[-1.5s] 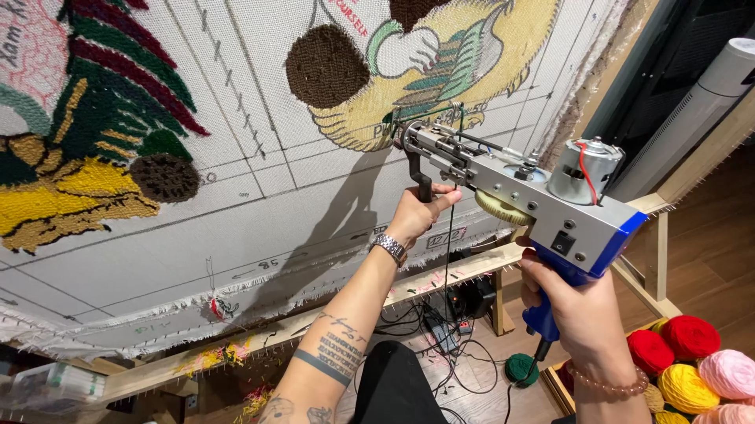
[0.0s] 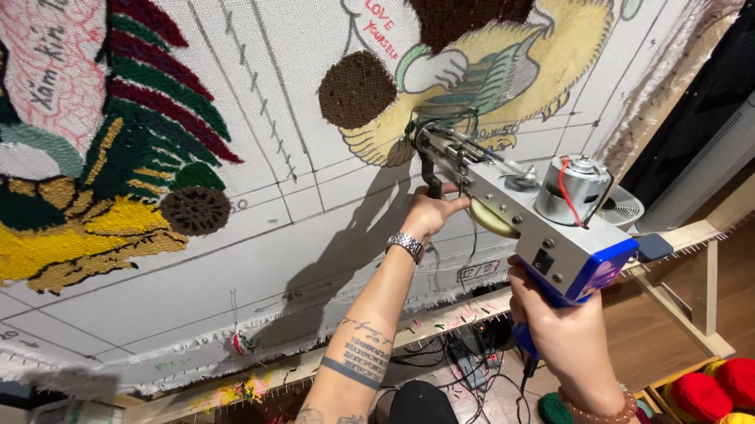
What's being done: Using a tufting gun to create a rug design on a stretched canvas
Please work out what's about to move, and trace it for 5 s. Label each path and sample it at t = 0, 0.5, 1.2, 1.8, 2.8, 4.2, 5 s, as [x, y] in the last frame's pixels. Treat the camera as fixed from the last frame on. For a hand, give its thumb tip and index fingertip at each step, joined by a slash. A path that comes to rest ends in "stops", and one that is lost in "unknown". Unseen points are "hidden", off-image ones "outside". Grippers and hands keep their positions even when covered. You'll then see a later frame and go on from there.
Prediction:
silver and blue tufting gun: [519, 214] [593, 237] [695, 278] [621, 260] [539, 228] [621, 248] [642, 261]
left hand: [474, 196]/[465, 189] [511, 218]/[505, 217] [560, 244]/[549, 241] [529, 251]/[520, 250] [492, 213]/[481, 208] [525, 226]/[519, 231] [538, 252]/[528, 238]
right hand: [514, 280]/[516, 278] [592, 312]/[598, 303] [695, 365]/[711, 367] [635, 347]/[636, 324] [541, 297]/[546, 288] [621, 320]/[618, 308] [646, 343]/[648, 339]

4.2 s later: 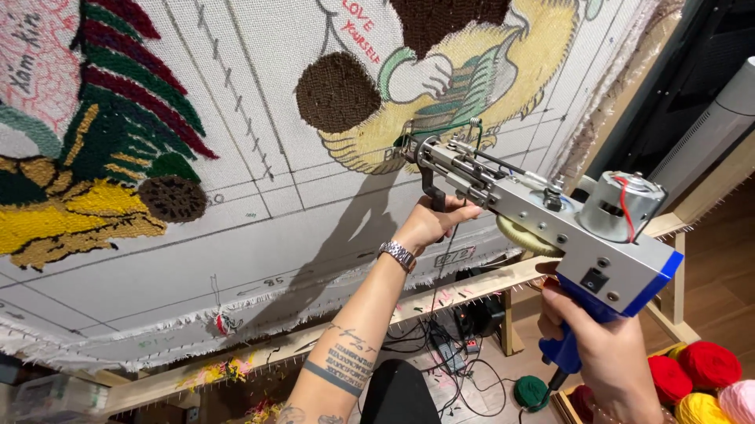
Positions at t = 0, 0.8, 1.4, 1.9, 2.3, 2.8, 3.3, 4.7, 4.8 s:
silver and blue tufting gun: [557, 230] [574, 241] [556, 230] [496, 201] [486, 199] [498, 190] [585, 236] [618, 267] [610, 263]
left hand: [479, 210]/[475, 215] [490, 234]/[484, 222] [479, 225]/[472, 215] [455, 192]/[445, 191] [447, 186]/[444, 186] [451, 187]/[451, 182] [491, 218]/[490, 220] [435, 205]/[443, 213] [442, 219]/[447, 208]
right hand: [548, 291]/[548, 282] [567, 311]/[570, 308] [548, 294]/[550, 281] [489, 262]/[493, 263] [477, 252]/[478, 251] [485, 251]/[490, 255] [573, 299]/[581, 294] [603, 332]/[610, 329] [596, 330]/[599, 318]

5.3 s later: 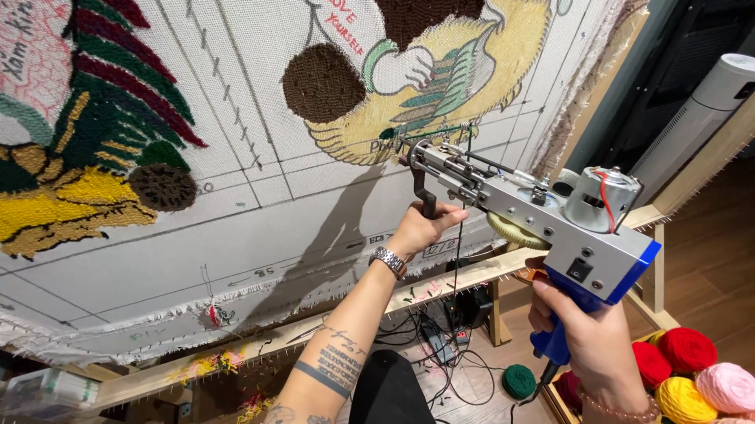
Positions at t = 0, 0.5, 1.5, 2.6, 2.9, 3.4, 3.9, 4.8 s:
silver and blue tufting gun: [544, 221] [530, 213] [462, 186] [507, 190] [556, 213] [543, 222] [525, 209] [473, 180]
left hand: [466, 214]/[465, 216] [459, 213]/[456, 214] [431, 178]/[433, 181] [446, 190]/[448, 179] [469, 204]/[473, 209] [472, 221]/[475, 212] [462, 212]/[466, 203] [435, 172]/[429, 176]
right hand: [537, 283]/[543, 280] [519, 272]/[526, 266] [455, 240]/[460, 226] [496, 248]/[503, 240] [545, 270]/[550, 266] [536, 284]/[542, 278] [514, 268]/[519, 262] [465, 227]/[467, 227]

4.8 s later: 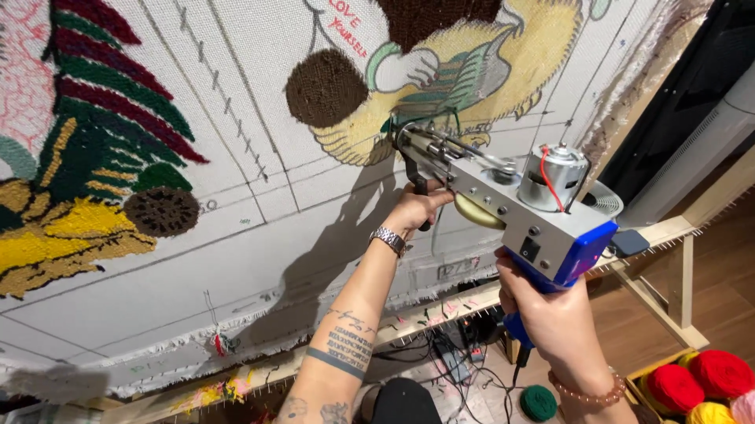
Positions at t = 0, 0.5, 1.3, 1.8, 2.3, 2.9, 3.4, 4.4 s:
silver and blue tufting gun: [505, 210] [519, 204] [625, 267] [592, 249] [552, 232] [496, 209] [500, 206] [651, 283]
left hand: [458, 197]/[450, 199] [466, 193]/[459, 188] [524, 251]/[516, 240] [504, 246]/[493, 232] [488, 222]/[479, 217] [452, 195]/[446, 205] [455, 188]/[444, 206] [532, 264]/[527, 261]
right hand: [503, 271]/[505, 270] [514, 268]/[516, 265] [628, 350]/[636, 344] [595, 327]/[597, 308] [553, 308]/[560, 299] [496, 277]/[503, 255] [502, 272]/[506, 261] [647, 363]/[655, 348]

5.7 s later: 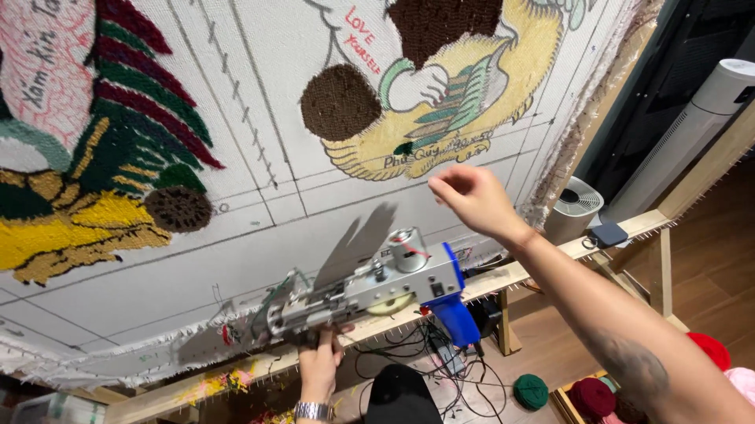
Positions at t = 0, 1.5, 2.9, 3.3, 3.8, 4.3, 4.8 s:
silver and blue tufting gun: [395, 286] [390, 328] [391, 341] stops
left hand: [327, 323]/[337, 343] [321, 345]/[324, 373] [324, 355]/[326, 379] stops
right hand: [431, 181]/[431, 192] [410, 158]/[419, 171] [409, 158]/[410, 165] [400, 159]/[403, 158] [406, 163]/[406, 163] [409, 160]/[409, 161] [411, 144]/[409, 139]

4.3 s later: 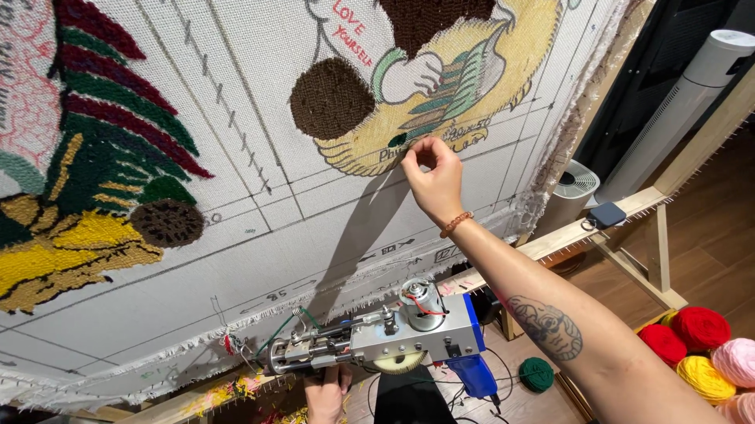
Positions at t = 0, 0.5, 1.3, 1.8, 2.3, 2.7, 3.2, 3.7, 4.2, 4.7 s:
left hand: [337, 362]/[340, 386] [336, 359]/[343, 382] [341, 357]/[348, 364] [339, 360]/[342, 380] [339, 362]/[343, 389] stops
right hand: [412, 154]/[411, 156] [413, 138]/[411, 133] [413, 134]/[409, 134] [401, 130]/[403, 130] [416, 139]/[416, 140] [408, 134]/[407, 136] [427, 147]/[427, 150] [416, 146]/[418, 148] [414, 159]/[407, 153] [411, 162]/[407, 144]

